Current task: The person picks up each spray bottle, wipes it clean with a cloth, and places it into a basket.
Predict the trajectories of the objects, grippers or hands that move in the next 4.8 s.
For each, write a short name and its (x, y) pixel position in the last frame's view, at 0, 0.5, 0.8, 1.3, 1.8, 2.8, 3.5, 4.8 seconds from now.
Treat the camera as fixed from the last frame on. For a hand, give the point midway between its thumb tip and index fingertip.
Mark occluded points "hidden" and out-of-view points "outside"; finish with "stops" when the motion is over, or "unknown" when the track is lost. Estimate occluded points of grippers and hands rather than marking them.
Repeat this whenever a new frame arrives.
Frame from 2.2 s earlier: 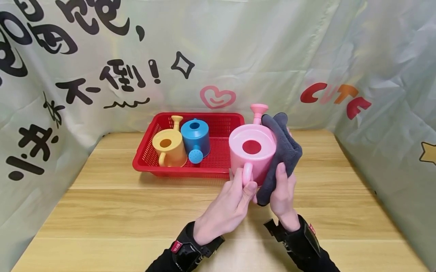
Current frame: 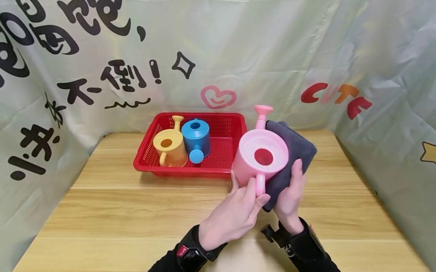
pink watering can: (260, 158) (262, 158) (261, 158) (262, 158) (248, 151) (249, 153) (229, 143) (238, 147)
dark gray cloth: (296, 155) (298, 155) (296, 155) (297, 155) (290, 156) (279, 157) (255, 149) (264, 149)
left hand: (269, 197) (269, 198) (269, 197) (269, 197) (261, 187) (260, 192) (248, 173) (255, 182)

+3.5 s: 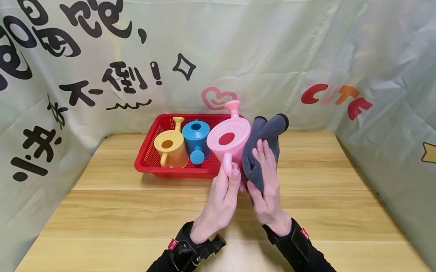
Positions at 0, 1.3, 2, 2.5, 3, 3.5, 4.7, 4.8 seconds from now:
pink watering can: (230, 144) (238, 148) (249, 152) (244, 150) (250, 152) (246, 151) (249, 153) (249, 154)
dark gray cloth: (255, 150) (264, 150) (282, 155) (274, 156) (284, 156) (276, 156) (282, 157) (282, 157)
left hand: (248, 174) (255, 183) (262, 191) (259, 188) (262, 194) stops
right hand: (256, 166) (264, 164) (285, 151) (275, 160) (286, 151) (278, 158) (283, 152) (283, 152)

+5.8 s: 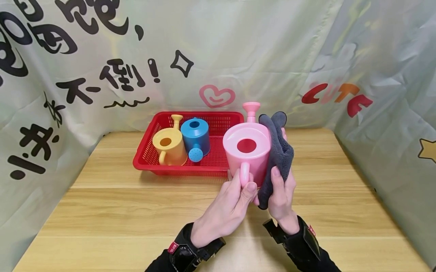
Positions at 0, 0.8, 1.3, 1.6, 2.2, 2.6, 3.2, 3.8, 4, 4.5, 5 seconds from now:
pink watering can: (247, 151) (245, 150) (245, 150) (248, 152) (259, 155) (259, 155) stops
dark gray cloth: hidden (276, 154) (277, 154) (282, 154) (294, 153) (293, 153) (290, 155) stops
left hand: (261, 190) (260, 188) (260, 189) (261, 191) (265, 200) stops

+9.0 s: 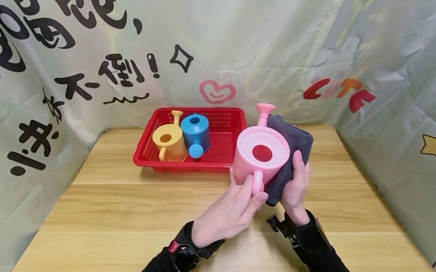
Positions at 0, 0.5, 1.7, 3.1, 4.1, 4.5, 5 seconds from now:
right hand: (295, 145) (294, 146) (300, 145) (297, 143) (304, 144) stops

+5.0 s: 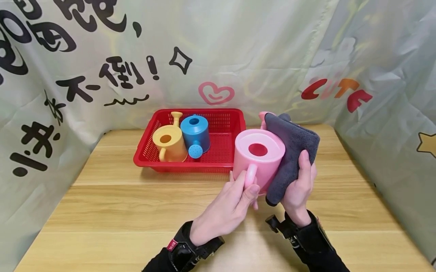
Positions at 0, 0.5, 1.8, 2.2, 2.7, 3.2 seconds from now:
pink watering can: (258, 156) (249, 149) (219, 131) (220, 133) (222, 131) (225, 138)
dark gray cloth: (293, 151) (287, 154) (281, 155) stops
left hand: (262, 192) (251, 180) (226, 153) (228, 152) (226, 143) (228, 153)

